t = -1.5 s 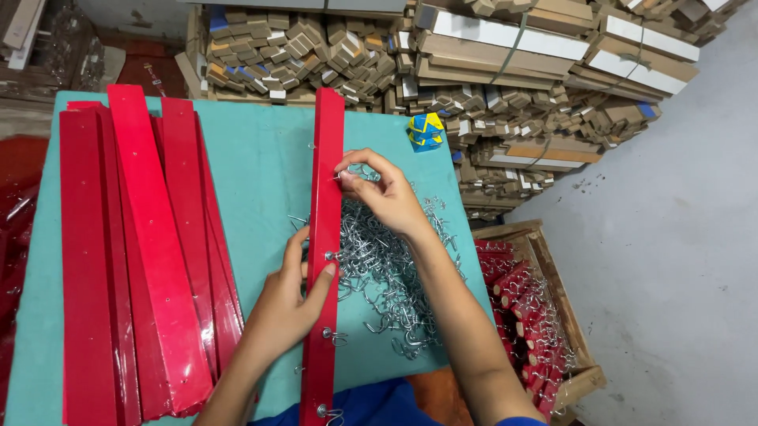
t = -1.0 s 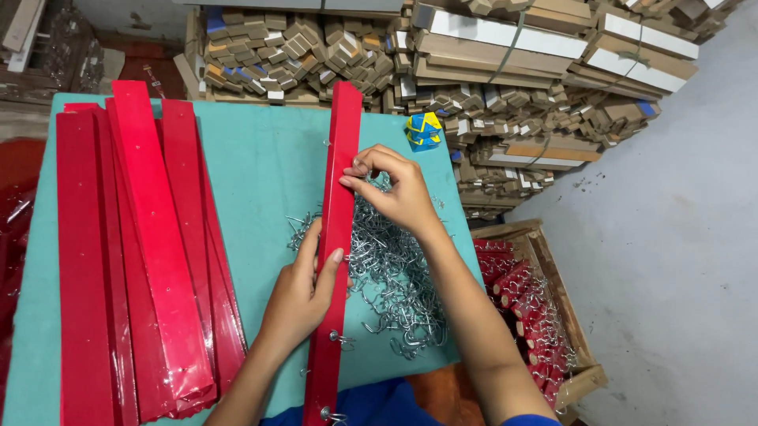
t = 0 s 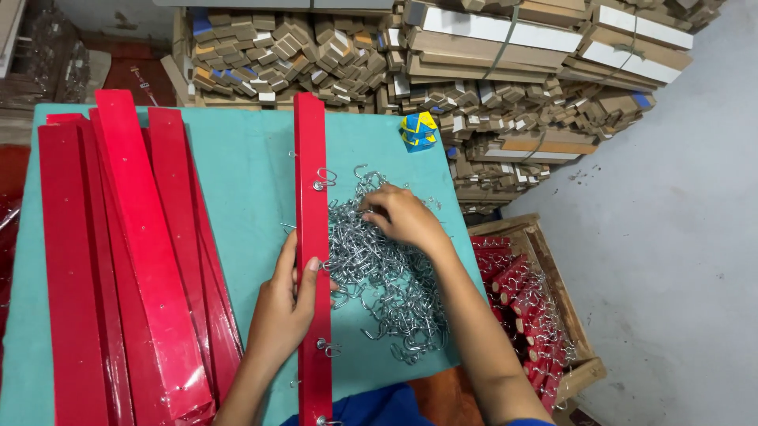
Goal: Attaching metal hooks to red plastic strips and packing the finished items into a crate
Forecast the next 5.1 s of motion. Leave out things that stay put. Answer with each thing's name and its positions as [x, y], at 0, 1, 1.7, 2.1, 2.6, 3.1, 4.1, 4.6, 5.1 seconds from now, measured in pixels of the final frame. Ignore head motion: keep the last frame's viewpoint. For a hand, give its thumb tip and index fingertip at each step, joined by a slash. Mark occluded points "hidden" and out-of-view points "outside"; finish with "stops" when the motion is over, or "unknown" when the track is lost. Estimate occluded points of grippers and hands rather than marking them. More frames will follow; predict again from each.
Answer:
metal hook: [366, 211] [354, 111] [343, 114] [334, 116] [333, 118] [330, 116] [333, 117] [342, 110] [352, 105]
left hand: [318, 263]/[308, 228] [318, 264]/[311, 231] [317, 266]/[306, 232] [317, 269]/[300, 233] [314, 271]/[296, 237] [316, 273]/[296, 239] [319, 272]/[301, 233] [321, 277]/[300, 237] [316, 251]/[297, 222]
right hand: [364, 219]/[363, 212] [346, 116]/[337, 112] [338, 113]/[334, 109] [332, 118]/[329, 112] [327, 125]/[323, 119] [325, 122]/[333, 124] [326, 122]/[334, 120] [326, 117]/[333, 117] [336, 110]/[340, 106]

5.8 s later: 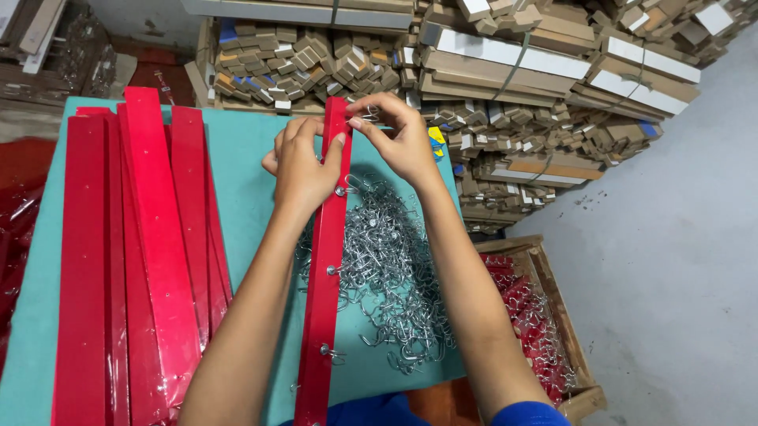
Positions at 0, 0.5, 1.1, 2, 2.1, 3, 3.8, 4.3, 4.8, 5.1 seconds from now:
red plastic strip with hooks: [326, 269] [330, 272] [353, 272] [533, 349] [550, 354] [532, 283] [511, 277] [511, 285] [524, 270] hidden
metal hook: [346, 187] [353, 195] [386, 201] [583, 319] [602, 329] hidden hidden hidden hidden hidden
metal hook: [366, 116] [372, 124] [408, 137] [627, 288] [645, 304] [578, 263] hidden hidden hidden hidden
left hand: [340, 143]/[329, 139] [350, 146]/[338, 147] [391, 153]/[379, 151] [586, 333]/[555, 311] [591, 356]/[568, 318] [522, 287]/[506, 290] [497, 281]/[478, 285] [501, 289]/[484, 285] [558, 291]/[552, 276] [556, 301]/[561, 285]
right hand: [351, 120]/[353, 106] [353, 128]/[361, 125] [424, 133]/[400, 137] [626, 290]/[601, 288] [641, 306]/[613, 303] [572, 269]/[545, 274] [518, 286]/[521, 277] [516, 291]/[514, 290] [534, 278]/[526, 267] [522, 262]/[515, 255]

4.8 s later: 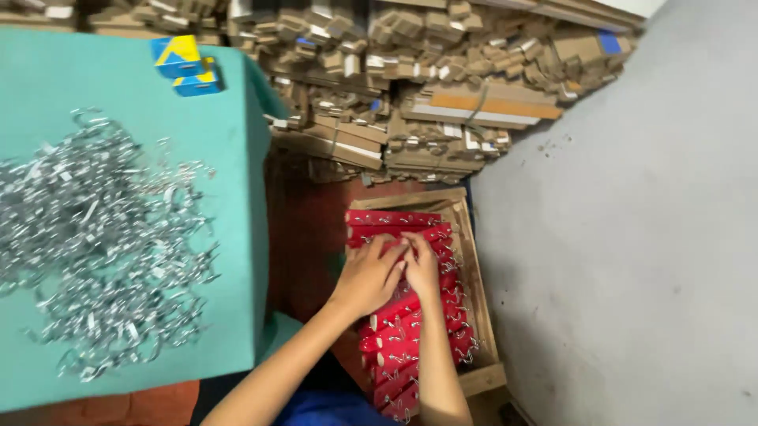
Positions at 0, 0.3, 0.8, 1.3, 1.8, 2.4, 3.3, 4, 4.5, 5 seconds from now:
pile of metal hooks: [95, 237] [95, 237] [95, 237] [118, 237] [129, 237] [135, 240] [76, 255] [37, 275] [60, 277] [82, 274]
left hand: [400, 267]/[405, 246] [261, 301]/[279, 277] outside [67, 260]/[9, 194] [65, 263]/[21, 208] [66, 256]/[37, 209] [21, 277]/outside [15, 346]/outside [31, 363]/[10, 321] [77, 359]/[45, 325]
right hand: [407, 245]/[402, 231] [335, 232]/[333, 221] [55, 214]/[46, 106] [39, 232]/[11, 157] [77, 232]/[57, 168] [90, 224]/[61, 167] [65, 257]/[22, 198] outside/[35, 264] [26, 342]/[56, 297] [90, 335]/[62, 301]

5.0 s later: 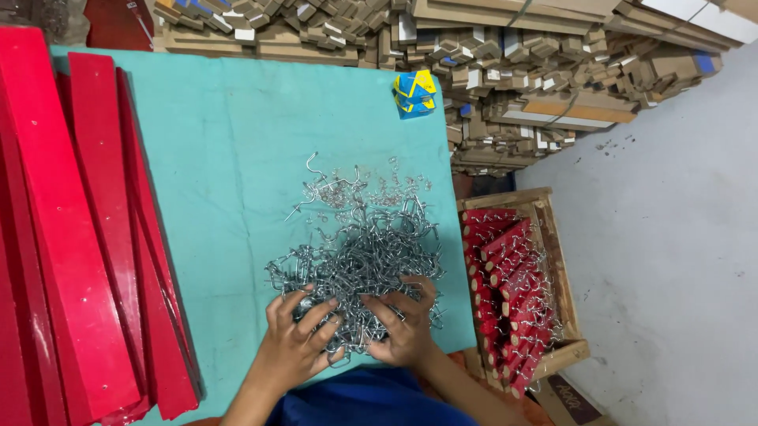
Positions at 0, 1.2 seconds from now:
left hand: [346, 346]/[339, 320] [330, 364]/[299, 334]
right hand: [371, 327]/[366, 300] [371, 361]/[384, 320]

